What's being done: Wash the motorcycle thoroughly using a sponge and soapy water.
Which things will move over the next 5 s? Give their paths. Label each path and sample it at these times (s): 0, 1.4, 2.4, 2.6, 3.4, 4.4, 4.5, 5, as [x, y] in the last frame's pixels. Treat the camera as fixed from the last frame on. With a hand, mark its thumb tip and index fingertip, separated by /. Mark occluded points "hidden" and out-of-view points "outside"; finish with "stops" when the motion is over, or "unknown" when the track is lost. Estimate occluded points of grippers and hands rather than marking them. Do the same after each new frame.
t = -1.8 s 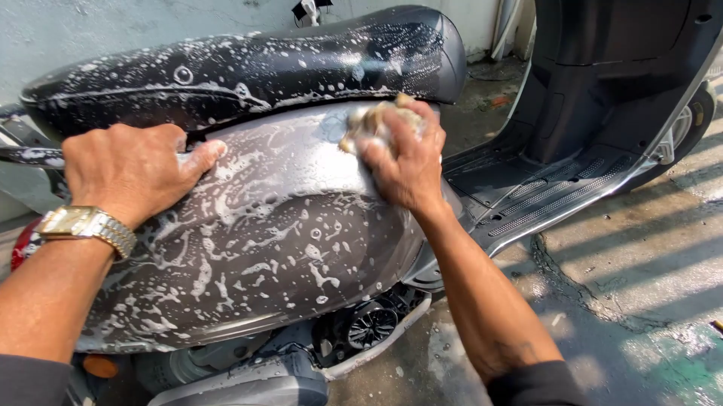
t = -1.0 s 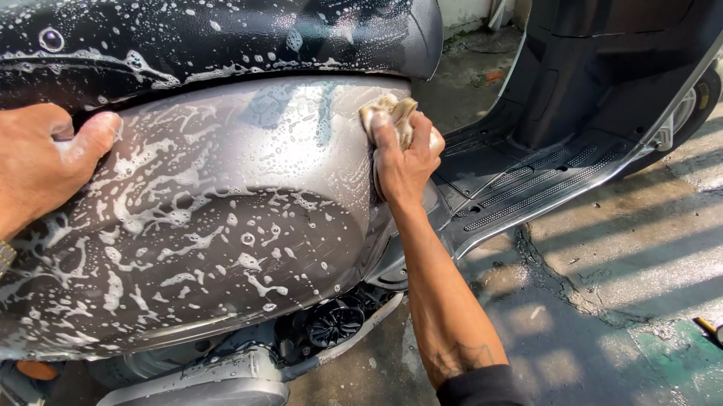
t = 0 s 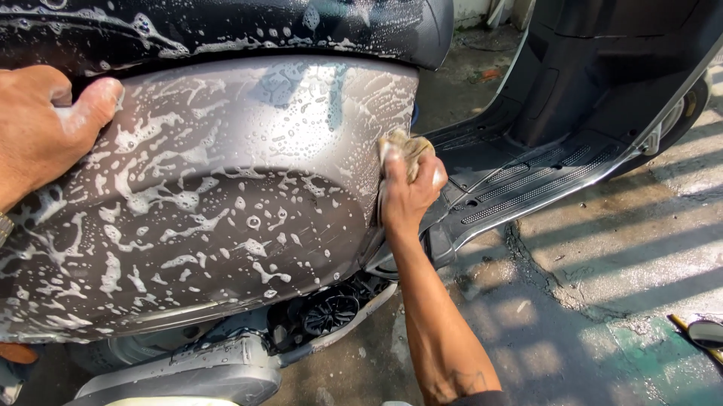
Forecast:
soapy yellowish wash cloth: [407, 155] [171, 119] [181, 162] [219, 183] [171, 223] [61, 275] [53, 279] [154, 241]
left hand: [114, 82]/[51, 128] [141, 85]/[93, 107] [133, 128]/[86, 97] [134, 174]/[107, 132] [19, 270]/outside outside outside outside
right hand: [394, 154]/[409, 158] [144, 161]/[171, 116] [175, 217]/[165, 155] [201, 204]/[200, 176] [147, 256]/[147, 227] [53, 332]/[12, 302] [56, 348]/[32, 303] [141, 283]/[146, 228]

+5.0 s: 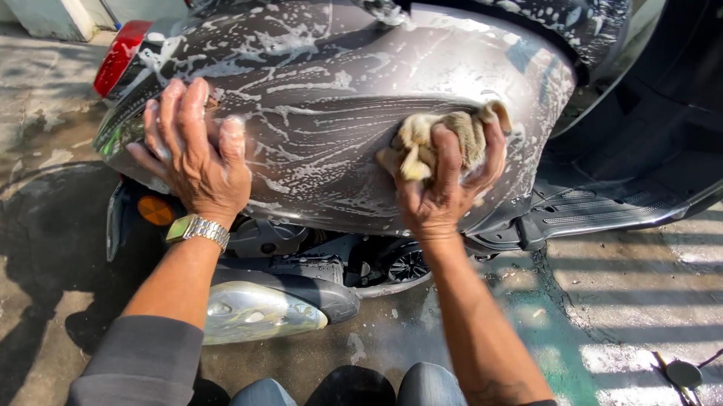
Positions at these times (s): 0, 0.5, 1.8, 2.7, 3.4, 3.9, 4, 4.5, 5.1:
soapy yellowish wash cloth: [444, 141] [465, 149] [555, 131] [460, 51] [388, 61] [408, 72] [388, 76] [289, 38] [260, 30]
left hand: [226, 128]/[202, 86] [382, 125]/[344, 61] [397, 125]/[351, 68] [373, 113]/[342, 65] [366, 116]/[324, 62] [413, 112]/[400, 44] [380, 87]/[355, 47] [280, 45]/[247, 7] [245, 51]/[216, 23]
right hand: [414, 172]/[436, 129] [433, 173]/[458, 138] [545, 137]/[556, 113] [432, 62]/[441, 30] [343, 88]/[352, 44] [476, 58]/[482, 35] [533, 80]/[532, 59] [382, 89]/[408, 19] [355, 67]/outside

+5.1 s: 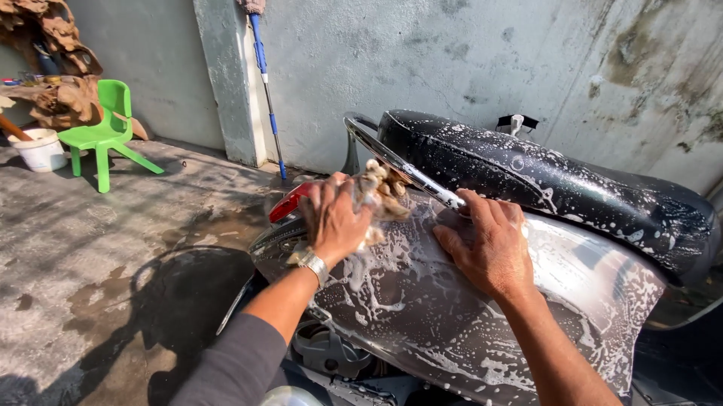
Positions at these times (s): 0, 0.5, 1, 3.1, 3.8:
soapy yellowish wash cloth: [378, 194] [361, 170] [356, 168] [323, 249] [350, 260]
left hand: [365, 206]/[353, 186] [360, 175]/[348, 148] [351, 161]/[346, 150] [312, 231]/[290, 228] [353, 298]/[335, 252]
right hand: [439, 234]/[462, 192] [438, 232]/[464, 193] [440, 231]/[463, 197] [454, 225]/[469, 216] [436, 228]/[455, 204]

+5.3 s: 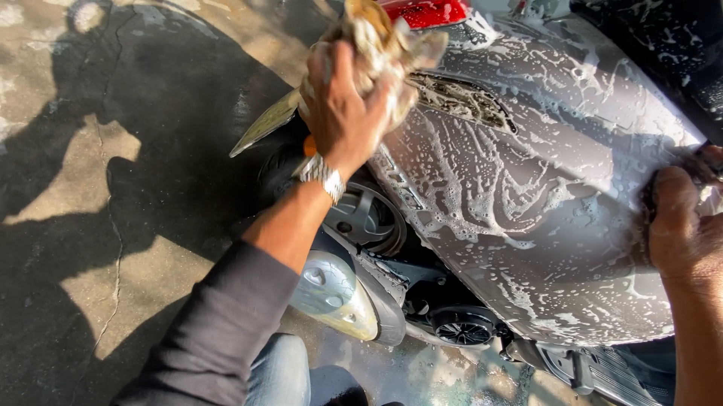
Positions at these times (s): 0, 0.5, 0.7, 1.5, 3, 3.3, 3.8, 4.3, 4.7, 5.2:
soapy yellowish wash cloth: [378, 54] [380, 52] [491, 80] [468, 76] [715, 213] outside outside [715, 308] outside outside
left hand: [387, 73]/[358, 45] [375, 75]/[356, 17] [502, 137]/[484, 64] [445, 95]/[438, 69] [630, 163]/[643, 121] [681, 227]/[687, 156] [717, 197]/[695, 133] [654, 150]/[614, 142] [662, 146]/[626, 137] [661, 154]/[627, 158]
right hand: [673, 177]/[701, 150] [671, 172]/[705, 152] [670, 173]/[700, 154] [673, 178]/[709, 161] [646, 222]/[703, 191] outside outside outside outside outside

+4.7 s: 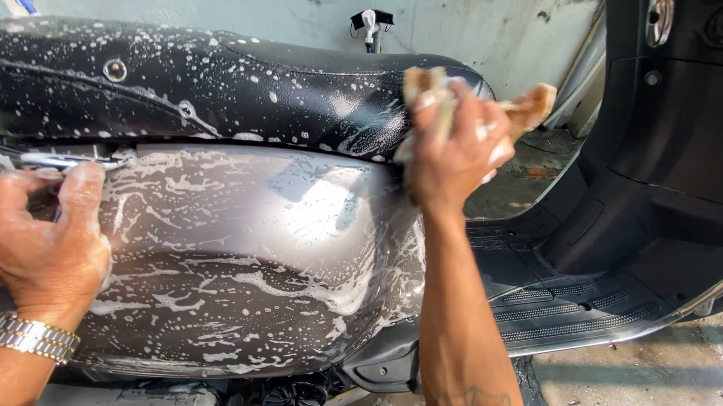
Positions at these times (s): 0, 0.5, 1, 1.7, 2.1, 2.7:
soapy yellowish wash cloth: [458, 111] [443, 136] [295, 96] [399, 192] [410, 205] [403, 245]
left hand: [86, 167]/[59, 182] [131, 163]/[102, 187] [115, 157]/[90, 184] [241, 252]/[225, 165] [246, 281]/[239, 166] [250, 271]/[235, 170]
right hand: [437, 104]/[455, 83] [403, 150]/[421, 120] [251, 161]/[245, 100] [353, 215]/[376, 181] [385, 217]/[407, 192] [376, 258]/[397, 231]

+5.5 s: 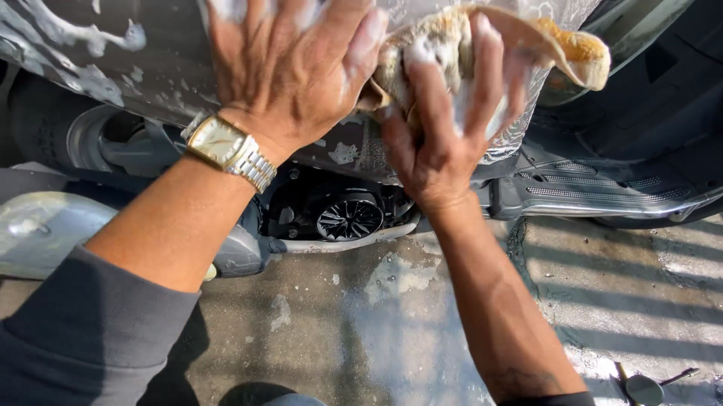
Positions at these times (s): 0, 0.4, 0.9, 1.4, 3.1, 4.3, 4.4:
soapy yellowish wash cloth: [469, 65] [448, 71] [416, 122] [409, 119] [504, 129] [457, 184] [492, 166]
left hand: [375, 22]/outside [353, 152]/[340, 86] [328, 164]/[283, 53] [318, 162]/[279, 54] [415, 164]/[342, 125] [418, 226]/[416, 199] [384, 220]/[382, 200]
right hand: [389, 98]/[416, 58] [367, 124]/[392, 84] [357, 152]/[348, 128] [342, 159]/[335, 137] [459, 178]/[453, 171] [450, 199]/[460, 175] [468, 184]/[484, 164]

